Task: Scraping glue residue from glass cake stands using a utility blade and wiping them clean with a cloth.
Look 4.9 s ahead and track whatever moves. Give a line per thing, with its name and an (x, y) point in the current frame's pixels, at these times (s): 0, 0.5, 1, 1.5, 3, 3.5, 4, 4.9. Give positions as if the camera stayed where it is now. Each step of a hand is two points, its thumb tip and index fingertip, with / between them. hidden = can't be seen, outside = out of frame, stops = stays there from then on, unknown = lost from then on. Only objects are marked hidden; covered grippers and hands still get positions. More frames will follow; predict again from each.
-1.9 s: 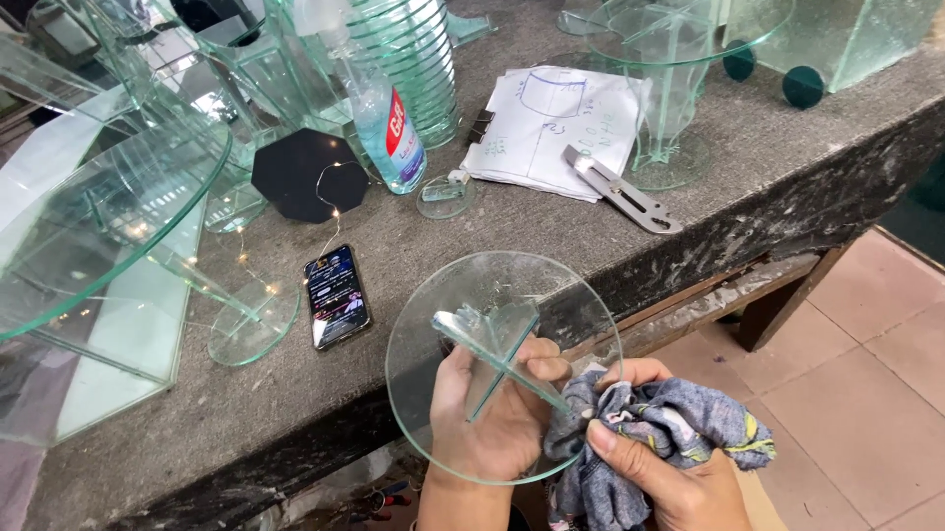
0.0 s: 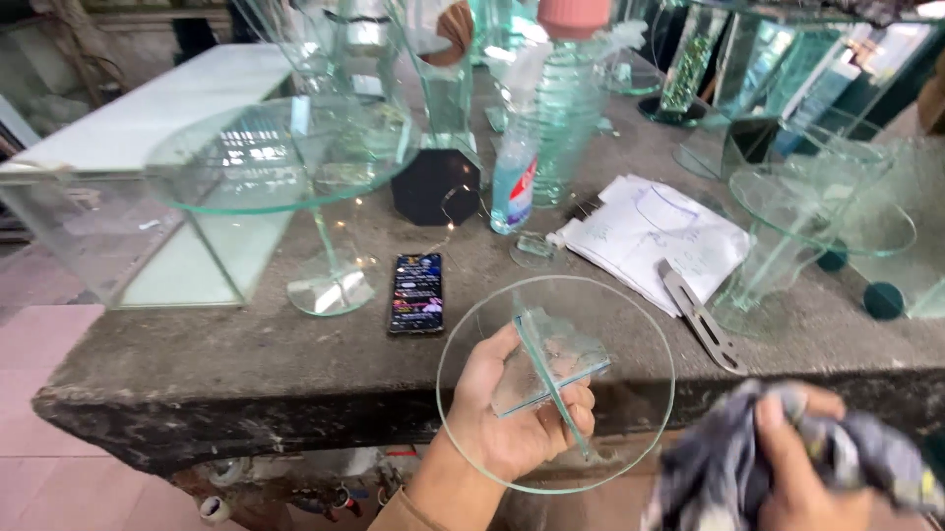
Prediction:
small round glass cake stand: (551, 372) (548, 345) (547, 335) (547, 321) (565, 334) (538, 311) (541, 325) (592, 345)
grey floral cloth: (783, 460) (597, 239) stops
left hand: (537, 320)/(560, 355) (521, 299)/(554, 322) (499, 340)/(494, 333) (567, 374)/(526, 259) (567, 353)/(544, 317) (544, 341)/(525, 296) (544, 356)/(529, 308) (568, 375)/(567, 328)
right hand: (753, 415)/(776, 447) (684, 316)/(641, 304) (607, 330)/(608, 333) (618, 328)/(608, 323) (598, 310)/(609, 312) (600, 308)/(608, 310) (601, 307)/(605, 312) (608, 306)/(609, 314)

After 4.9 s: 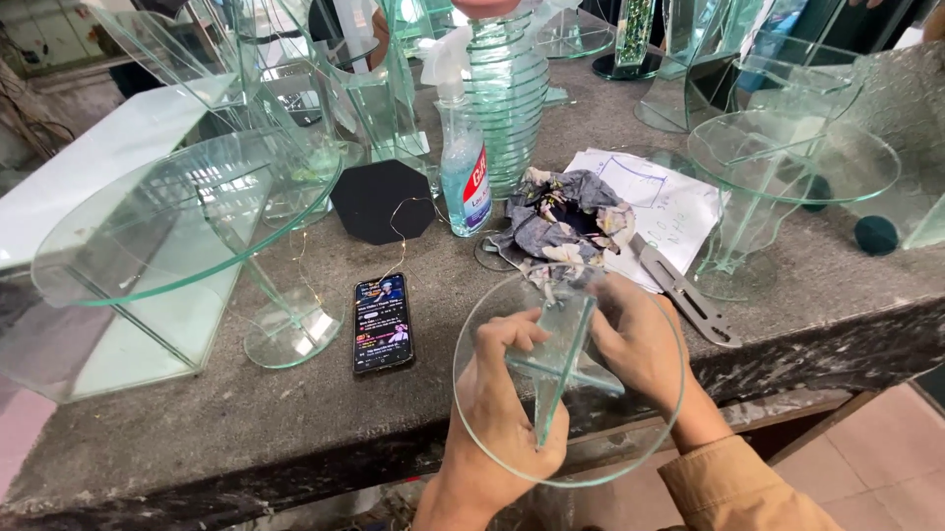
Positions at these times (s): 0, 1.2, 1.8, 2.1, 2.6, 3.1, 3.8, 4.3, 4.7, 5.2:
small round glass cake stand: (561, 366) (521, 318) (527, 377) (527, 384) (534, 396) (531, 397) (515, 319) (508, 320) (515, 325) (518, 332)
left hand: (543, 403)/(528, 353) (553, 332)/(475, 288) (519, 379)/(490, 384) (517, 391)/(492, 387) (548, 400)/(504, 389) (555, 401)/(504, 385) (555, 332)/(494, 293) (494, 301)/(500, 287) (494, 286)/(506, 285) (470, 270)/(484, 285)
right hand: (583, 303)/(586, 312) (554, 365)/(554, 315) (570, 340)/(562, 340) (548, 358)/(537, 315) (531, 383)/(535, 306) (527, 386)/(529, 305) (520, 371)/(536, 329) (514, 372)/(532, 328) (521, 367)/(533, 328) (526, 385)/(545, 373)

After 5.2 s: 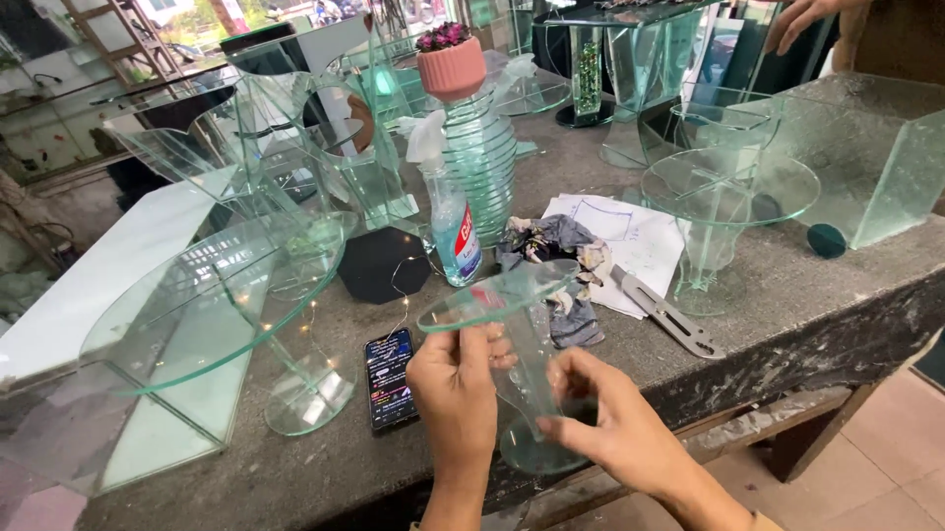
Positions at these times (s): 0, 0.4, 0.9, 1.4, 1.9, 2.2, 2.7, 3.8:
small round glass cake stand: (524, 369) (526, 424) (528, 435) (496, 409) (516, 362) (517, 354) (517, 354) (505, 353)
metal utility knife: (664, 313) (664, 313) (664, 313) (664, 313) (664, 313) (651, 312) (656, 318) (556, 430)
left hand: (474, 318)/(489, 330) (493, 358)/(490, 403) (418, 448)/(441, 387) (540, 460)/(425, 375) (515, 374)/(547, 289) (565, 346)/(543, 271) (519, 339)/(478, 260) (503, 362)/(491, 333)
right hand: (538, 417)/(554, 404) (527, 485)/(538, 443) (536, 481)/(520, 449) (521, 457)/(482, 439) (650, 375)/(656, 364) (652, 337)/(660, 299) (683, 328)/(678, 314) (569, 462)/(557, 420)

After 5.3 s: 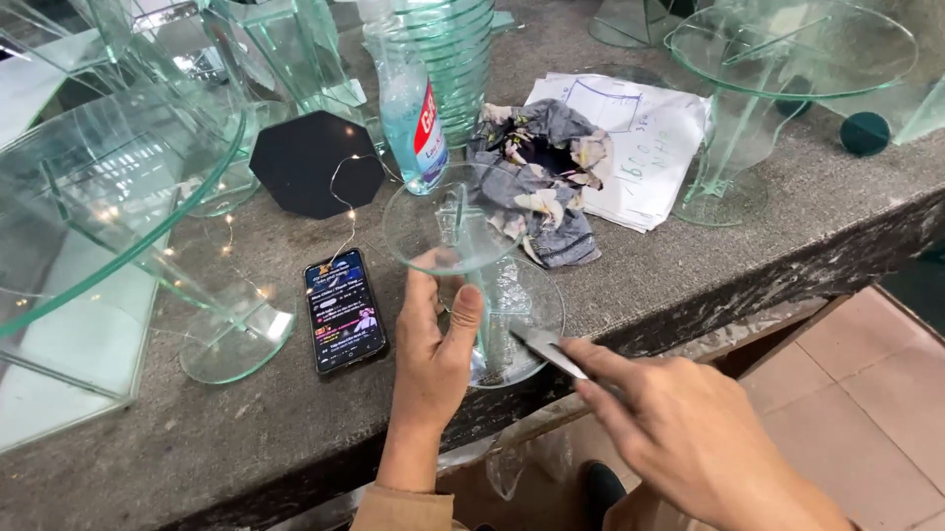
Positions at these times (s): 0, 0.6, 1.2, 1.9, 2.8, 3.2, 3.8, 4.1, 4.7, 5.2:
metal utility knife: (564, 360) (551, 355) (552, 348) (549, 353) (564, 345) (576, 361) (560, 363) (585, 321) (573, 343) (573, 336)
left hand: (473, 288)/(468, 266) (473, 288)/(468, 265) (490, 291)/(468, 270) (504, 277)/(471, 249) (496, 266)/(463, 242) (462, 274)/(476, 275) (465, 274)/(475, 267) (464, 274)/(471, 276) (463, 273)/(453, 261) (463, 273)/(460, 278)
right hand: (580, 387)/(561, 338) (569, 379)/(549, 340) (573, 369)/(552, 331) (571, 369)/(552, 333) (588, 364)/(563, 328) (599, 381)/(564, 340) (583, 378)/(547, 347) (600, 343)/(569, 312) (586, 359)/(551, 333) (580, 353)/(547, 328)

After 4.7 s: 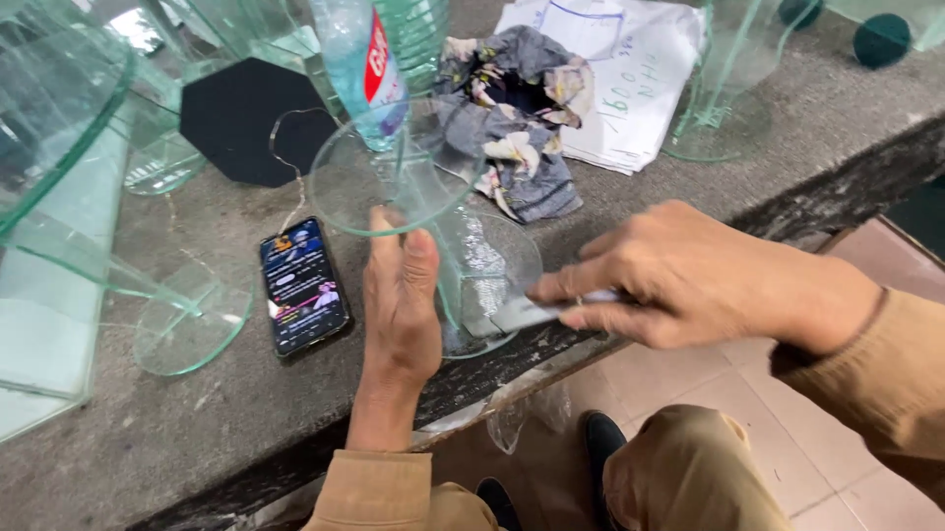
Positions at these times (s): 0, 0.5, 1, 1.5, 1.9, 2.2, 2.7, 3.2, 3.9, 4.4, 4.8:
metal utility knife: (543, 308) (541, 300) (536, 290) (515, 308) (512, 314) (544, 301) (543, 303) (534, 298) (546, 275) stops
left hand: (416, 235)/(412, 222) (417, 235)/(422, 241) (415, 235)/(396, 213) (420, 233)/(428, 222) (422, 236)/(436, 225) (419, 237)/(435, 218) (427, 236)/(435, 253) stops
right hand: (563, 323)/(526, 296) (557, 317)/(523, 290) (548, 304)/(528, 277) (528, 334)/(522, 296) (528, 330)/(521, 299) (560, 325)/(542, 296) (559, 320)/(542, 296) (548, 309)/(528, 295) (579, 295)/(587, 288) (587, 289)/(624, 297) (581, 288)/(605, 296)

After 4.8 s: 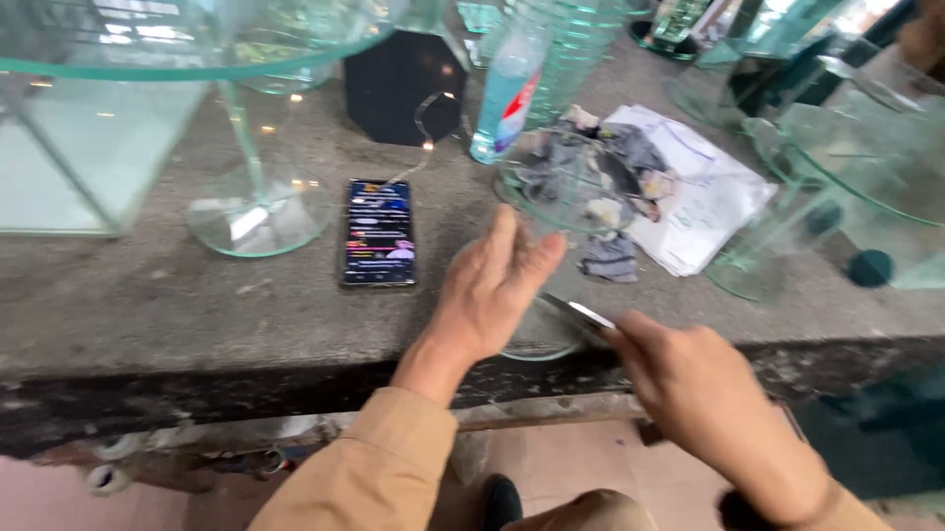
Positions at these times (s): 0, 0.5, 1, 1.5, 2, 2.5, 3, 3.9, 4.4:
metal utility knife: (594, 320) (602, 323) (587, 319) (586, 321) (618, 330) (616, 340) (580, 326) (584, 322) (585, 318)
left hand: (554, 239)/(523, 261) (553, 241)/(522, 261) (553, 244)/(520, 259) (572, 273)/(523, 253) (568, 276)/(525, 256) (559, 273)/(528, 255) (567, 270)/(535, 203) (558, 260)/(505, 195) (579, 266)/(550, 208)
right hand: (617, 344)/(631, 359) (614, 347)/(629, 360) (604, 342)/(622, 349) (601, 343)/(622, 348) (638, 353)/(661, 361) (644, 370)/(641, 353) (613, 361)/(595, 324) (604, 347)/(592, 312) (608, 334)/(586, 320)

